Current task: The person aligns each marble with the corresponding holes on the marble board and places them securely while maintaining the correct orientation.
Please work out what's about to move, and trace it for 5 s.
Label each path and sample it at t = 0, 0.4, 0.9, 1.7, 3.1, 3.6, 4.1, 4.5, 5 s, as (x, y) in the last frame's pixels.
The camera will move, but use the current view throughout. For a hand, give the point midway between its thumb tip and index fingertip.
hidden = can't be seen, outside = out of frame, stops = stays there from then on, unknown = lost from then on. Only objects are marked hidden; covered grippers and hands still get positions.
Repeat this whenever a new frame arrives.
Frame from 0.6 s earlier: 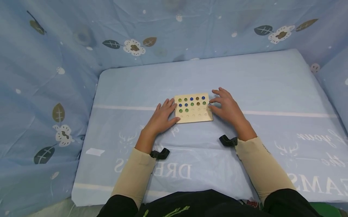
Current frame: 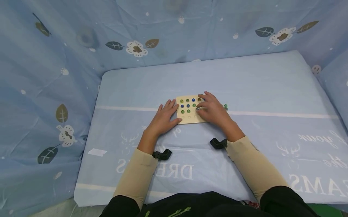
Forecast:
right hand: (196, 110) (193, 111) (192, 111) (192, 111) (214, 107) stops

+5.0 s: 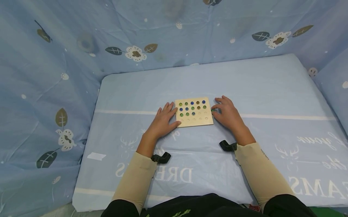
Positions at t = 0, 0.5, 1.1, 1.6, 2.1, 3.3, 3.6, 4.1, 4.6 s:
green glass marble: (213, 110) (212, 110) (211, 110) (208, 110) (203, 112) (199, 113) stops
right hand: (212, 111) (212, 110) (210, 110) (207, 112) (202, 114) (199, 112) (206, 109) (220, 106) (225, 106)

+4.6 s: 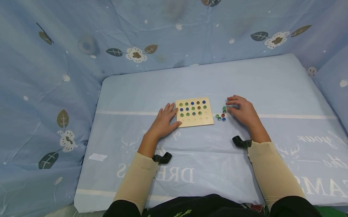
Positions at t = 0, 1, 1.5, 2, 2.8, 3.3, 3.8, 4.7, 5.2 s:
green glass marble: (225, 108) (225, 108) (225, 108) (225, 108) (225, 108) (224, 107) (217, 108) (206, 112) (205, 112)
right hand: (226, 106) (224, 108) (224, 108) (224, 108) (223, 108) (222, 107) (216, 110) (205, 114) (205, 114)

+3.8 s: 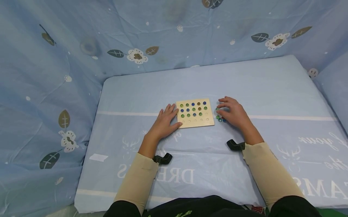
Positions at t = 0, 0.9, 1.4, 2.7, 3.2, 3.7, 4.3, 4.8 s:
green glass marble: (217, 109) (207, 113) stops
right hand: (216, 111) (206, 115) (206, 115) (222, 111) (225, 113) stops

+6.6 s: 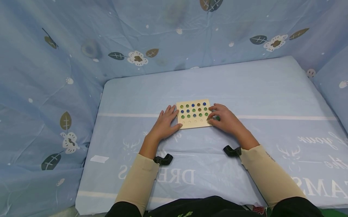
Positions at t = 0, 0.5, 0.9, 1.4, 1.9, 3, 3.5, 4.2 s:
right hand: (207, 121) (207, 121) (207, 122) (211, 120) (220, 116) (217, 120) stops

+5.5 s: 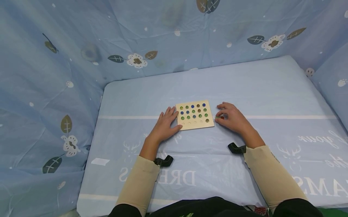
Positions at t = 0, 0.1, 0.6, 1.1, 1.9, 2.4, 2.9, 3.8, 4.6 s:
green glass marble: (216, 118) (216, 118) (212, 118) (209, 119) (204, 120) (202, 121) stops
right hand: (215, 120) (215, 120) (211, 120) (207, 121) (202, 122) (200, 123) (200, 123) (200, 123) (209, 119)

